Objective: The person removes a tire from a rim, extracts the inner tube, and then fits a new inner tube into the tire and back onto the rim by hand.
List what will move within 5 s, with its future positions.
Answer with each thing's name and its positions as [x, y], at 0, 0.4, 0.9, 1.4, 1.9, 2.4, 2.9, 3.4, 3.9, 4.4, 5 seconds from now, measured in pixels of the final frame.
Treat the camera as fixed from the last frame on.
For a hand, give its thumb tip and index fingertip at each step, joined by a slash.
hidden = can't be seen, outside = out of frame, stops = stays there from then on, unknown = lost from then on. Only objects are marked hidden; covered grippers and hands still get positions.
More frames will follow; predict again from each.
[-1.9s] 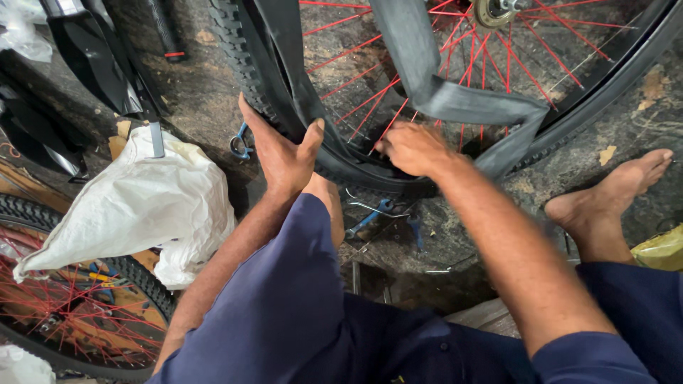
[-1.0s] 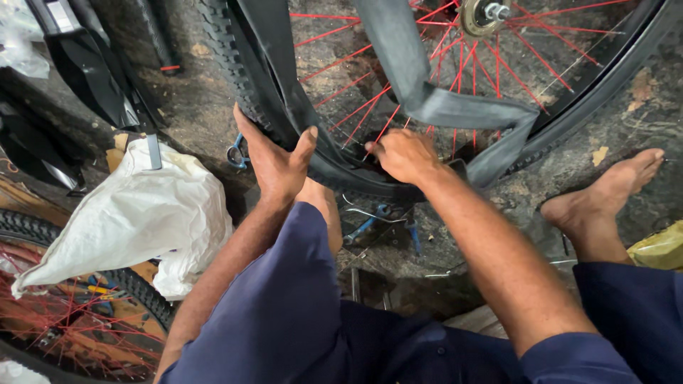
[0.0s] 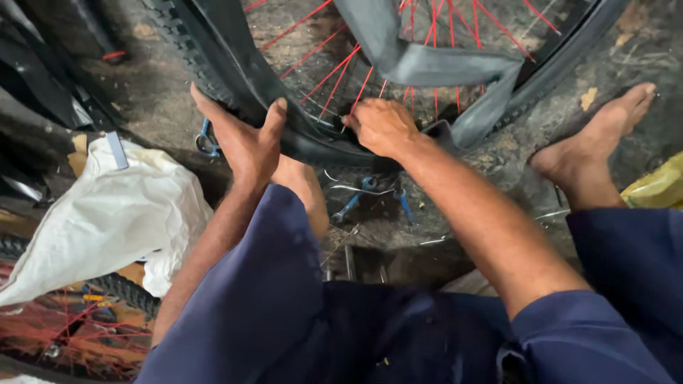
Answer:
bicycle wheel with red spokes and black tire: [427, 16] [401, 11] outside outside outside outside outside outside outside outside outside
gray rubber inner tube: [395, 62] [392, 52] [396, 68] [386, 56] [388, 53] [392, 54] [390, 49] [385, 47] [565, 48] [601, 58] [577, 53]
left hand: [282, 103]/[191, 79] [281, 100]/[199, 81] [304, 115]/[227, 95] [309, 120]/[229, 100] [309, 117]/[227, 98] [312, 116]/[227, 95] [311, 115]/[225, 91] [282, 90]/[195, 54] [299, 101]/[254, 62] [334, 159]/[336, 152] [323, 151]/[331, 139]
right hand: [351, 120]/[359, 116] [422, 214]/[424, 202] [434, 234]/[428, 226] [356, 115]/[353, 107] [345, 110]/[347, 105] [342, 105]/[358, 110] [337, 106]/[348, 105] [418, 67]/[443, 52] [521, 114]/[562, 85] [395, 155]/[387, 151] [414, 164]/[403, 143]

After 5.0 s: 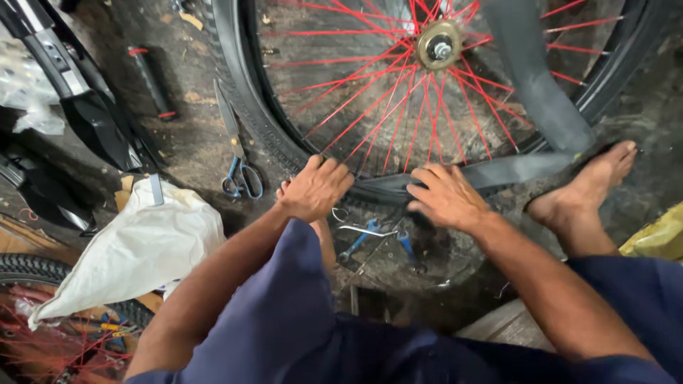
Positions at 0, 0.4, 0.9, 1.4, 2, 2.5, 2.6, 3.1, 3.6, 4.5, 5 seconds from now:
bicycle wheel with red spokes and black tire: [434, 46] [440, 44] [450, 59] [450, 59] [435, 65] [443, 57] [441, 55] [444, 62] [442, 56] [436, 67] [441, 76]
gray rubber inner tube: [560, 123] [551, 114] outside [404, 38] [276, 32] [332, 57] [332, 42] [286, 117] [270, 89] [316, 109] [306, 115]
left hand: [335, 194]/[343, 183] [339, 186]/[339, 183] [353, 226]/[362, 204] [364, 86]/[344, 36] [265, 63]/[248, 30] [334, 97]/[338, 25] [319, 84]/[341, 25] [280, 131]/[297, 88] [237, 69]/[247, 64] [361, 208]/[364, 202] [360, 207]/[364, 203]
right hand: [418, 208]/[408, 190] [397, 229]/[392, 201] [510, 197]/[508, 190] [387, 218]/[398, 188] [430, 200]/[436, 184] [434, 204]/[441, 179] [431, 202]/[441, 181] [435, 202]/[444, 182] [438, 197]/[446, 182] [420, 200]/[423, 195] [476, 236]/[470, 214]

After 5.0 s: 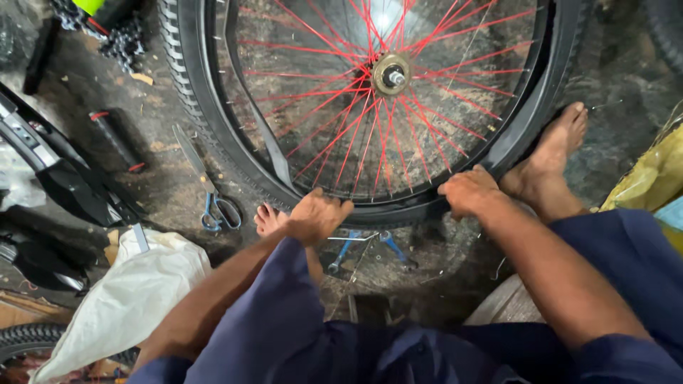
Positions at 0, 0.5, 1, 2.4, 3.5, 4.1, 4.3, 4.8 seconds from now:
bicycle wheel with red spokes and black tire: [386, 75] [395, 64] [405, 64] [413, 60] [412, 49] [416, 63] [408, 61] [423, 51]
gray rubber inner tube: [267, 139] [271, 139] [287, 130] outside outside [532, 11] [523, 29] [526, 64]
left hand: [337, 216]/[340, 211] [315, 212]/[327, 194] [341, 211]/[342, 206] [264, 164]/[261, 143] [236, 101]/[227, 88] [290, 178]/[287, 176] [274, 164]/[271, 156] [282, 162]/[277, 148]
right hand: [457, 221]/[447, 200] [434, 206]/[424, 181] [373, 220]/[370, 210] [294, 192]/[305, 179] [325, 204]/[326, 189] [323, 202]/[322, 181] [306, 199]/[309, 176] [302, 188]/[308, 173]

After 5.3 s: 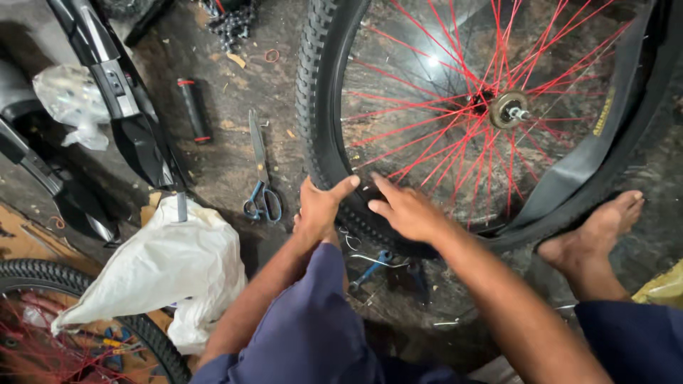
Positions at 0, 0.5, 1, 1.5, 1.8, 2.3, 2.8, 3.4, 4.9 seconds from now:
bicycle wheel with red spokes and black tire: [499, 109] [507, 125] [509, 109] [499, 113] [509, 123] [507, 120] [510, 116] [499, 141] [495, 146]
gray rubber inner tube: [582, 165] [577, 194] [569, 187] [561, 188] [557, 202] [552, 202] [551, 201] [554, 222] [547, 214]
left hand: [354, 181]/[342, 168] [346, 172]/[335, 154] [350, 175]/[346, 157] [352, 161]/[309, 147] [365, 174]/[311, 142] [354, 178]/[331, 151] [349, 180]/[337, 149] [335, 120]/[327, 108] [341, 112]/[330, 83]
right hand: [372, 198]/[376, 174] [364, 204]/[380, 179] [374, 218]/[378, 194] [374, 212]/[374, 202] [382, 228]/[378, 212] [380, 228]/[391, 219] [375, 229]/[385, 218] [385, 257]/[388, 238] [342, 148]/[338, 138]

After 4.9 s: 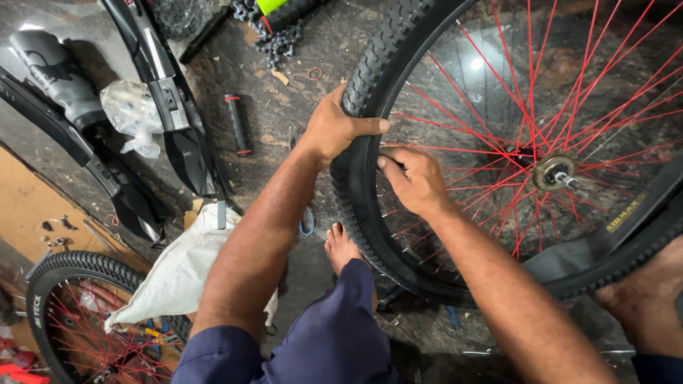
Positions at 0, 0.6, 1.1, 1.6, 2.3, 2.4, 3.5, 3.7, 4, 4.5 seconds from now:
bicycle wheel with red spokes and black tire: [543, 169] [539, 174] [533, 168] [542, 164] [528, 161] [529, 162] [518, 165] [494, 142] [500, 146] [521, 146]
gray rubber inner tube: [598, 243] [591, 246] [589, 235] [595, 239] [576, 232] [576, 232] [580, 254] [565, 231] [542, 248] [580, 222]
left hand: [385, 127]/[374, 97] [373, 122]/[379, 106] [356, 124]/[366, 117] [379, 111]/[372, 114] [367, 110]/[366, 99] [367, 111]/[367, 97] [346, 189]/[335, 170] [338, 223]/[328, 209] [321, 170]/[307, 149] [351, 184]/[346, 172]
right hand: [382, 161]/[378, 150] [361, 176]/[376, 162] [373, 169]/[375, 159] [383, 164]/[381, 159] [370, 165]/[370, 154] [371, 167]/[372, 155] [448, 247]/[453, 237] [449, 252]/[455, 245] [433, 282]/[437, 258] [424, 291]/[427, 254]

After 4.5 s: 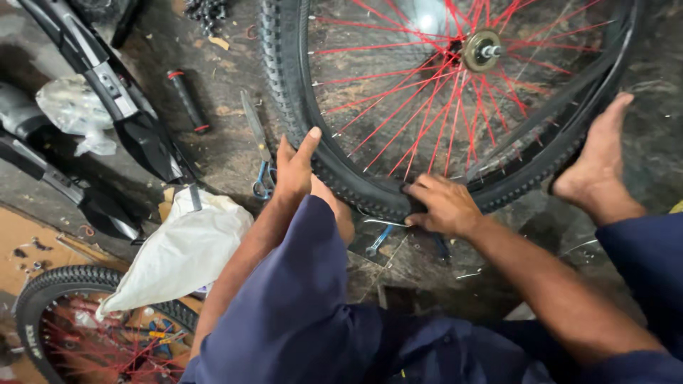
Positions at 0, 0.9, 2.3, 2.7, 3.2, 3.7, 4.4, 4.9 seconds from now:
bicycle wheel with red spokes and black tire: [474, 51] [480, 53] [465, 62] [469, 62] [464, 71] [471, 62] [498, 55] [464, 62]
gray rubber inner tube: [544, 115] [540, 126] [418, 180] [420, 187] [525, 164] [529, 155] [550, 152] [412, 181]
left hand: [314, 132]/[309, 122] [331, 146]/[325, 126] [363, 208]/[364, 177] [371, 209]/[374, 184] [371, 198]/[374, 187] [366, 203]/[377, 185] [346, 152]/[333, 130] [367, 183]/[377, 169]
right hand: [411, 222]/[407, 188] [373, 188]/[369, 170] [459, 182]/[456, 177] [452, 210]/[434, 183] [428, 230]/[426, 208] [406, 218]/[399, 198] [363, 184]/[372, 175] [452, 168]/[460, 146]

